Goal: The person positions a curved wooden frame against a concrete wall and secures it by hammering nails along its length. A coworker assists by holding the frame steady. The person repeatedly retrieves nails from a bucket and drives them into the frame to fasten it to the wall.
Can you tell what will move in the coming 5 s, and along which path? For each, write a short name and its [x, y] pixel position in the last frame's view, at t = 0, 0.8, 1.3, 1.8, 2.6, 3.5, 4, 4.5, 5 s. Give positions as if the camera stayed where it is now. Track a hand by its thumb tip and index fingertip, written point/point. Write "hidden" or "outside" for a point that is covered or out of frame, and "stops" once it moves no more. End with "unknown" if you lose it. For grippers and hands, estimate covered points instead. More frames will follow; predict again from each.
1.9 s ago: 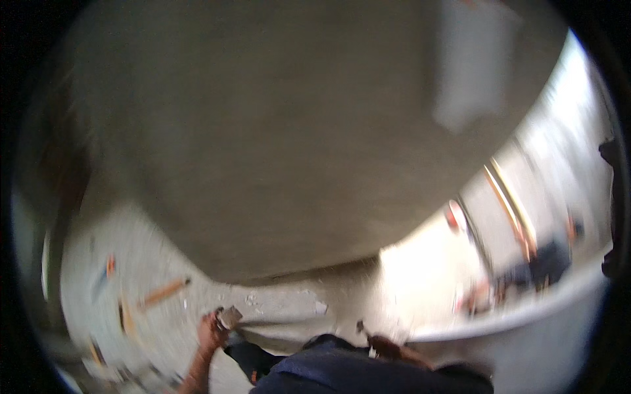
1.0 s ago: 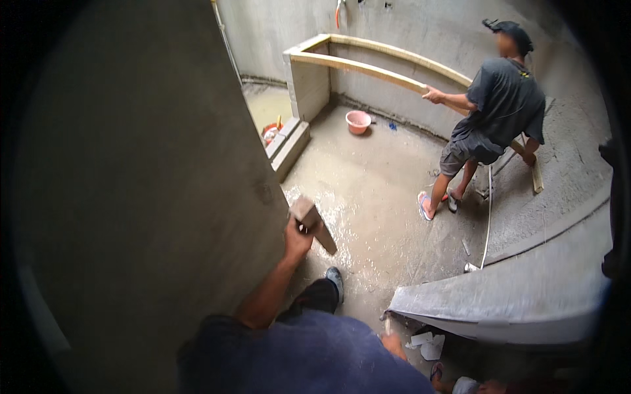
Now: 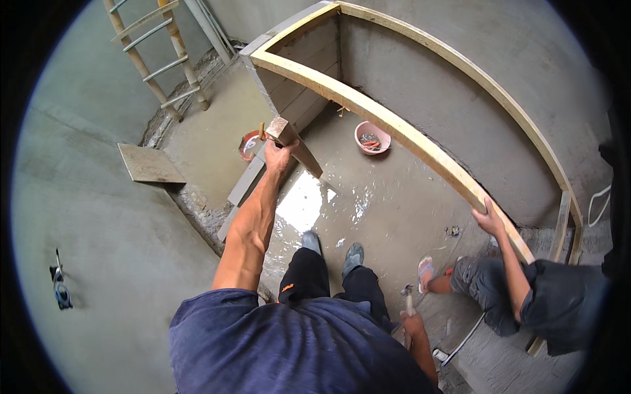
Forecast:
claw hammer with wooden handle: [409, 305] [381, 208] [332, 133] [367, 147] [398, 172] [324, 102] [317, 82] [344, 89] [359, 160]
short wooden post: [294, 148] [307, 112] [319, 138] [351, 151] [378, 164] [301, 105] [291, 79] [287, 80] [289, 100]
long gray concrete block: [272, 179] [272, 179] [272, 179] [276, 177] [291, 185] [302, 162] stops
left hand: [297, 142]/[288, 135] [310, 114]/[300, 110] [334, 148]/[329, 132] [286, 169]/[274, 163] [308, 185]/[308, 177] [307, 167]/[299, 157] [291, 80]/[281, 71] [289, 79]/[281, 74] [277, 109]/[266, 105]
right hand: [401, 314]/[403, 315] [373, 224]/[381, 223] [322, 135]/[328, 117] [366, 147]/[373, 127] [405, 141]/[414, 145] [315, 103]/[313, 92] [302, 84]/[307, 73] [342, 89]/[344, 75] [346, 159]/[355, 156]

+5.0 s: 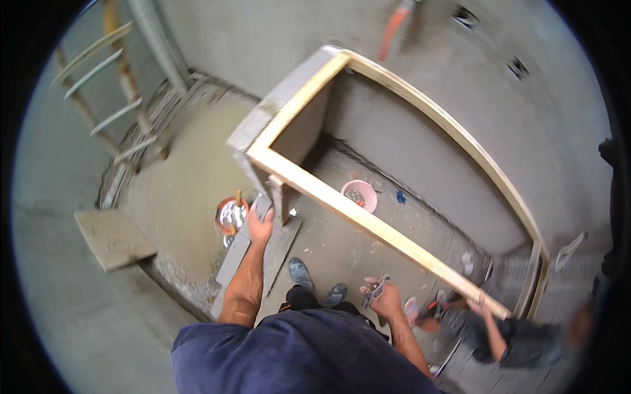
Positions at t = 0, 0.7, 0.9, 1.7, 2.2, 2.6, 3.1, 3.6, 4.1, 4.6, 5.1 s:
claw hammer with wooden handle: [375, 292] [384, 355] [381, 362] [375, 363] [380, 365] [416, 321] [414, 277] [402, 302] [403, 319] [412, 309] [413, 307]
left hand: [271, 213]/[256, 204] [323, 264]/[320, 260] [361, 275]/[358, 274] [326, 242]/[318, 240] [362, 262]/[356, 258] [333, 250]/[327, 246] [340, 219]/[336, 216] [344, 182]/[341, 181] [345, 194]/[344, 193] [357, 210]/[353, 204] [349, 185]/[346, 183]
right hand: [364, 292]/[369, 284] [379, 355]/[379, 353] [379, 361]/[377, 360] [376, 366]/[368, 365] [389, 360]/[385, 360] [411, 323]/[417, 320] [412, 280]/[415, 278] [400, 309]/[403, 303] [402, 320]/[402, 317] [413, 308]/[412, 308] [409, 308]/[410, 304]

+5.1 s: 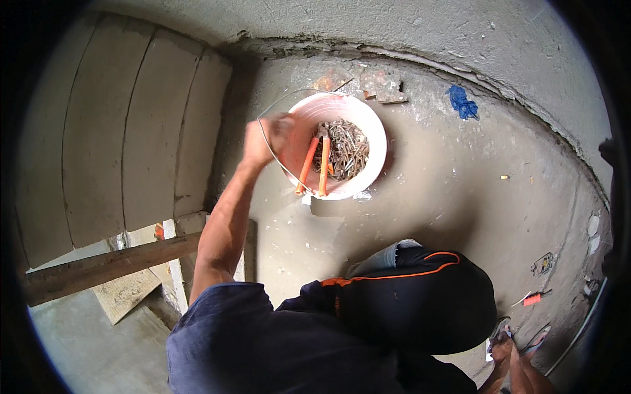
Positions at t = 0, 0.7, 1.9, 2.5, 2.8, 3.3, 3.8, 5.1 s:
claw hammer with wooden handle: [500, 337] [496, 340] [498, 338] [495, 345] [496, 342] [498, 335] [512, 318] hidden
metal nail: hidden hidden [327, 143] [321, 121] hidden hidden hidden hidden
left hand: [292, 120]/[289, 116] [362, 146]/[361, 142] [331, 124]/[337, 128] [329, 128]/[327, 126] [340, 139]/[342, 134] [328, 159]/[332, 156] [341, 115]/[343, 108] unknown
right hand: [494, 337]/[497, 330] [488, 346]/[491, 340] [497, 333]/[497, 328] [488, 351]/[488, 347] [489, 349]/[492, 344] [488, 342]/[495, 335] [506, 308]/[512, 306] unknown

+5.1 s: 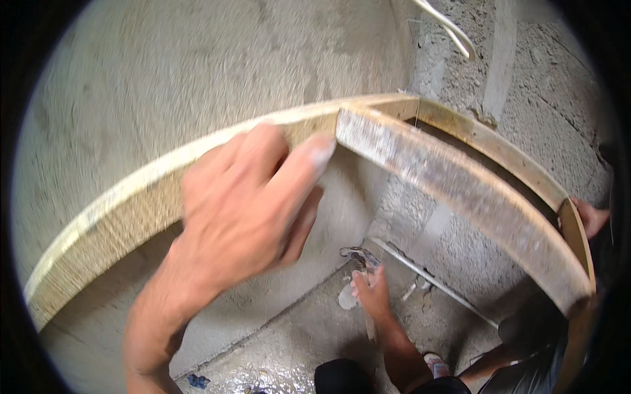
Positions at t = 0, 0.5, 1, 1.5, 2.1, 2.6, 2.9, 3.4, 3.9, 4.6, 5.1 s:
claw hammer with wooden handle: [365, 281] [386, 272] [382, 274] [386, 250] [387, 264] [400, 277] [403, 281] [402, 291] [390, 303] [350, 269] [346, 247]
left hand: [295, 195]/[312, 156] [334, 125]/[332, 103] [331, 115]/[335, 98] [326, 125]/[326, 114] [325, 129]/[329, 117] [325, 124]/[332, 116] [330, 121]/[333, 116] [329, 101]/[342, 89] [354, 65]/[353, 59] [410, 97]/[393, 84] [360, 80]/[345, 72]
right hand: [355, 274]/[364, 268] [385, 259]/[398, 247] [383, 259]/[393, 244] [387, 236]/[390, 225] [381, 248]/[383, 237] [395, 260]/[398, 249] [398, 264]/[400, 253] [395, 285]/[396, 271] [391, 294]/[387, 281] [342, 294]/[341, 280] [344, 274]/[346, 255]

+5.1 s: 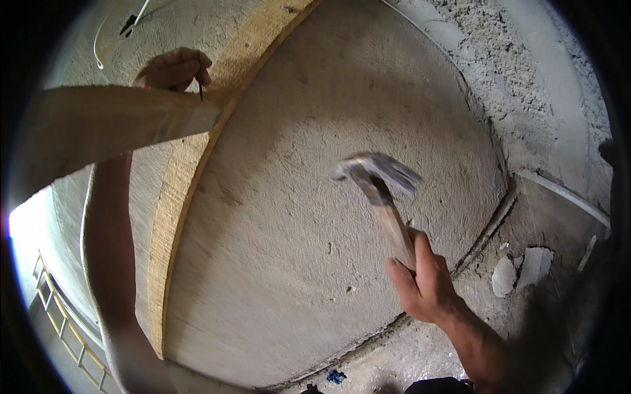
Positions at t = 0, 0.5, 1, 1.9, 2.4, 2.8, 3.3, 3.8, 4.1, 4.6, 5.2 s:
claw hammer with wooden handle: [389, 217] [290, 57] [307, 59] [302, 62] [300, 84] [283, 64] [310, 41] [300, 51] [280, 58] [274, 88] [399, 133]
metal nail: [200, 91] [204, 92] [207, 89] [210, 64] [208, 64] [210, 57] [206, 57] [206, 60] [205, 68] [198, 78] [173, 128]
left hand: [194, 67]/[199, 71] [199, 83]/[205, 88] [206, 79]/[210, 83] [210, 69]/[210, 78] [197, 65]/[201, 67] [100, 84]/[122, 105] [93, 62]/[122, 95] [91, 49]/[122, 82] [89, 61]/[118, 93] [94, 58]/[126, 92] [146, 102]/[156, 88]
right hand: [390, 264]/[398, 230] [304, 116]/[321, 65] [314, 142]/[334, 65] [303, 111]/[321, 60] [307, 135]/[320, 79] [295, 98]/[307, 69] [299, 73]/[313, 78] [306, 69]/[318, 80] [288, 74]/[299, 67] [283, 98]/[296, 95] [381, 212]/[389, 148]

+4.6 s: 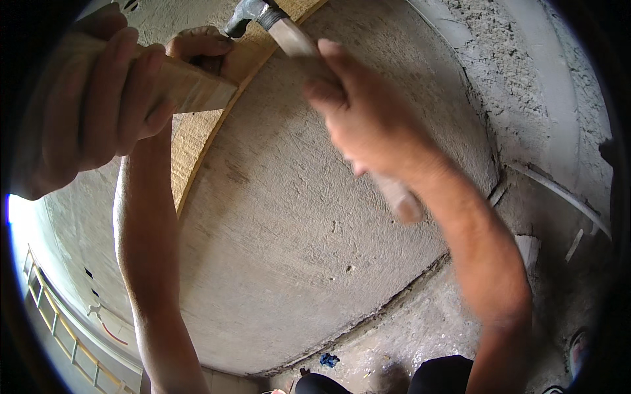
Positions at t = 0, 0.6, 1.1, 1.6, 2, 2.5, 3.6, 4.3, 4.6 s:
claw hammer with wooden handle: [306, 64] [426, 116] [428, 249] [485, 269] [491, 270] [422, 198] [120, 114] [212, 87] [125, 28]
metal nail: [225, 47] [184, 101] [164, 138] [196, 121] [206, 102] [207, 102] [194, 87] [207, 81] [210, 83]
left hand: [114, 16]/[146, 54] [154, 73]/[164, 61] [172, 138]/[176, 120] [194, 116]/[194, 105] [212, 99]/[212, 90] [209, 100]/[213, 91] [215, 82]/[217, 78] [228, 75]/[223, 72] [258, 82]/[280, 70]
right hand: [317, 73]/[322, 74] [408, 183]/[413, 129] [429, 294]/[439, 256] [476, 315]/[488, 278] [474, 319]/[494, 278] [413, 272]/[428, 205] [203, 145]/[127, 128] [251, 112]/[184, 76] [290, 217]/[214, 36]

